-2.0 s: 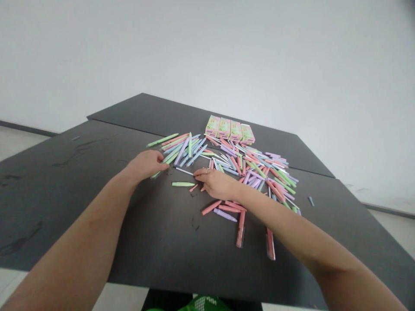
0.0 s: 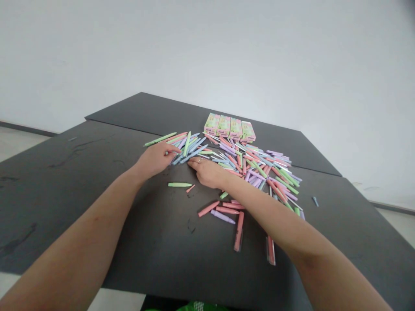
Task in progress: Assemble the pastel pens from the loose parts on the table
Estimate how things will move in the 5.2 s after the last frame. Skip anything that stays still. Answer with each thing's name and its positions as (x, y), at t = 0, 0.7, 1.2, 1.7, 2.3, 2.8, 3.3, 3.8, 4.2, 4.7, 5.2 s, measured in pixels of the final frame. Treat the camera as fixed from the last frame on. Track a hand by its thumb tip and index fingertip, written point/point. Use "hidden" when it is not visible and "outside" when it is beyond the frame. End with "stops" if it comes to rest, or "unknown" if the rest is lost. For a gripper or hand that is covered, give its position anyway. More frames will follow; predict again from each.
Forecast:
pink pen barrel: hidden hidden hidden hidden (234, 176) (233, 175) (234, 164) (238, 164) (232, 162) (215, 151) (211, 151)
left hand: (175, 154)/(179, 153) (169, 157)/(172, 156) (182, 165)/(187, 164) (192, 168)/(194, 170) (218, 164)/(222, 165) (220, 170)/(224, 170) (224, 162)/(226, 157) (231, 171)/(229, 169) (232, 171)/(231, 174) (219, 159)/(217, 162) (216, 158)/(214, 162)
right hand: (199, 171)/(186, 164) (224, 167)/(213, 161) (210, 159)/(204, 159) (238, 158)/(228, 155) (242, 177)/(241, 179) (240, 178)/(238, 178) (240, 174)/(239, 178) (252, 160)/(244, 159) (252, 157)/(241, 153) (239, 167)/(229, 158) (247, 181)/(233, 174)

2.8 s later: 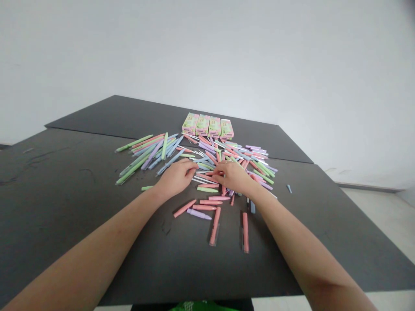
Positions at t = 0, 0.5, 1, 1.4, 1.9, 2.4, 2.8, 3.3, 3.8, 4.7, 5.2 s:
pink pen barrel: (209, 174) (206, 163) (209, 162) (203, 161) (187, 152) (183, 151) (183, 152) (188, 154) (189, 155) (204, 152) (223, 153)
left hand: (195, 169)/(200, 170) (195, 162)/(200, 157) (202, 170)/(202, 169) (203, 170)/(204, 173) (191, 159)/(191, 163) (189, 158)/(188, 163) (189, 160)/(188, 163) (193, 161)/(191, 165) (194, 162)/(192, 165) (209, 160)/(206, 163) (229, 163)/(224, 164)
right hand: (215, 175)/(214, 176) (213, 172)/(213, 176) (220, 157)/(215, 156) (220, 154)/(211, 151) (215, 165)/(205, 157) (222, 178)/(209, 173) (234, 155)/(225, 152) (217, 174)/(211, 165) (254, 166)/(244, 161) (272, 169)/(262, 167) (260, 183)/(250, 183)

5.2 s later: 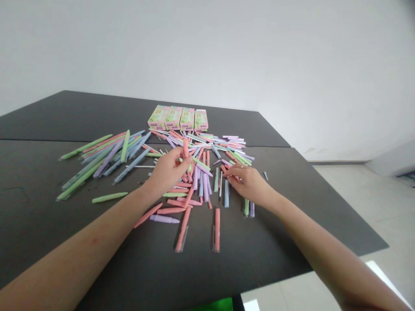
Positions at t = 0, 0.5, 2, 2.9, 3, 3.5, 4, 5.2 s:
pink pen barrel: (186, 149) (187, 155) (190, 161) (193, 164) stops
left hand: (193, 160)/(190, 162) (194, 164)/(190, 168) (197, 171)/(194, 173) (199, 173)/(196, 174) stops
right hand: (231, 177)/(223, 177) (219, 184)/(217, 180) (216, 173)/(213, 170) (237, 160)/(237, 163) (242, 162)/(242, 163) (225, 174)/(229, 173) (234, 160)/(236, 164) (242, 162)/(241, 158)

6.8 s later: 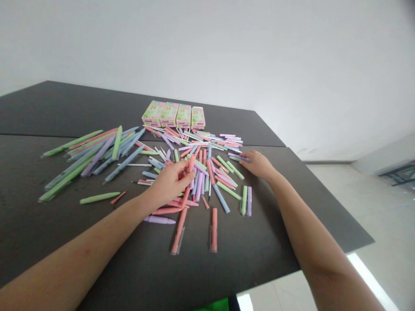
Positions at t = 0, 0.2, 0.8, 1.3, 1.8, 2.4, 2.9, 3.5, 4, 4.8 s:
pink pen barrel: (191, 164) (191, 164) (191, 165) (176, 148) (170, 151) (170, 152) stops
left hand: (196, 174)/(192, 177) (196, 175)/(193, 177) (194, 174)/(192, 178) (184, 157)/(181, 161) (176, 160)/(173, 165) (176, 163)/(173, 167) stops
right hand: (241, 162)/(240, 156) (237, 167)/(233, 161) (216, 148)/(208, 140) (216, 158)/(209, 155) (214, 147)/(209, 147) (200, 147)/(200, 149) (194, 148)/(191, 145) (195, 149)/(195, 150) (198, 144)/(195, 144) (195, 143)/(195, 144)

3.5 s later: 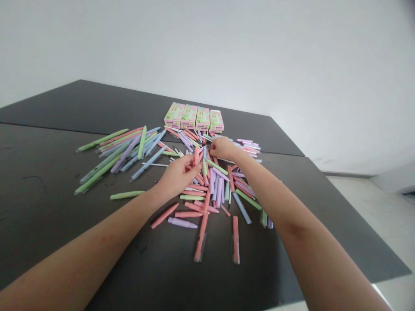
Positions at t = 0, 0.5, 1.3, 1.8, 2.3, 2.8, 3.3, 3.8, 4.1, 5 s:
pink pen barrel: (196, 156) (197, 157) (197, 157) (204, 159) (202, 170) (191, 165) (188, 163) stops
white pen refill with pink end: hidden hidden hidden (218, 168) (213, 177) (209, 177) stops
left hand: (202, 167)/(199, 170) (202, 168)/(198, 171) (203, 168)/(200, 172) (217, 169)/(214, 170) (217, 183)/(213, 184) (210, 175)/(207, 178) (205, 173)/(204, 177) stops
right hand: (214, 152)/(213, 153) (217, 147)/(214, 147) (215, 146)/(215, 147) (221, 167)/(218, 167) (217, 181)/(218, 178) (217, 185)/(215, 173) (216, 179)/(214, 172) (213, 184)/(211, 178) stops

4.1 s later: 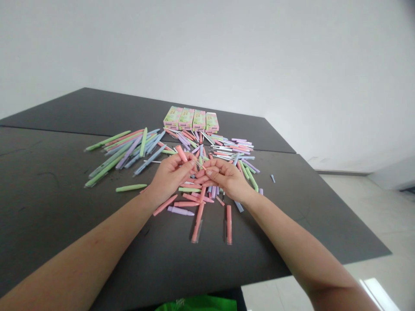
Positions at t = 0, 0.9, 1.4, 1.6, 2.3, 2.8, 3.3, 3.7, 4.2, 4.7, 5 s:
pink pen barrel: (182, 155) (184, 155) (187, 158) (187, 160) (189, 161) (200, 165) (202, 167) (203, 169) stops
white pen refill with pink end: (202, 168) (202, 168) (203, 169) (204, 170) (203, 170) (212, 160) (212, 164) hidden hidden hidden hidden
left hand: (197, 162)/(196, 166) (197, 163)/(197, 168) (201, 168)/(200, 170) (202, 169)/(202, 170) (204, 169)/(201, 174) (200, 172)/(201, 168) (200, 172)/(203, 167) (199, 172)/(204, 168) (199, 173)/(202, 172) (201, 174)/(203, 173) (202, 173)/(207, 172)
right hand: (205, 171)/(204, 170) (205, 172)/(204, 171) (205, 172)/(204, 169) (205, 176)/(203, 170) (204, 173)/(202, 173) (216, 162)/(215, 164) (216, 166)/(214, 168) (215, 170)/(210, 171) (216, 172)/(204, 171) (215, 173)/(204, 171) (213, 169)/(208, 169)

